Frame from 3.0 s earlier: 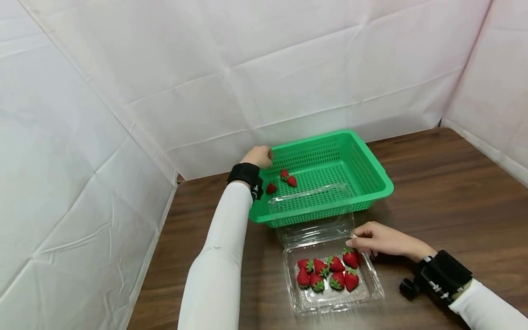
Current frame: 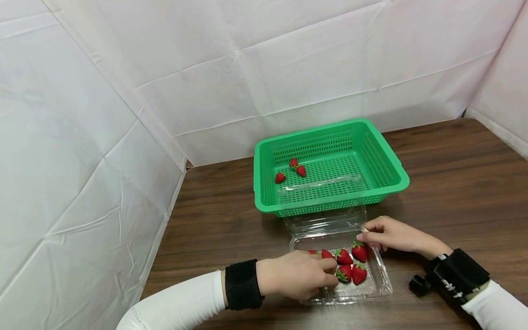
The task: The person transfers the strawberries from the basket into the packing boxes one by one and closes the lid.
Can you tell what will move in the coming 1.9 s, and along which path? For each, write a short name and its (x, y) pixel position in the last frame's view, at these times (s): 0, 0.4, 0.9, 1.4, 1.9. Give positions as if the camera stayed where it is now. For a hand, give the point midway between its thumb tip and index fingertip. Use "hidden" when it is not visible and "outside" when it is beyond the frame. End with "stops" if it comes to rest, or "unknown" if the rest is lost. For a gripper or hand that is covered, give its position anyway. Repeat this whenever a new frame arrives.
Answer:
left hand: (324, 281) (323, 281) (322, 218) (298, 169) unknown

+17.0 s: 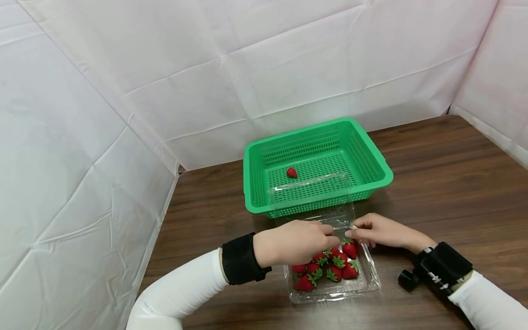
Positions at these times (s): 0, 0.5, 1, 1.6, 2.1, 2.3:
left hand: (326, 245) (322, 260) (323, 261) (327, 253) (335, 223) unknown

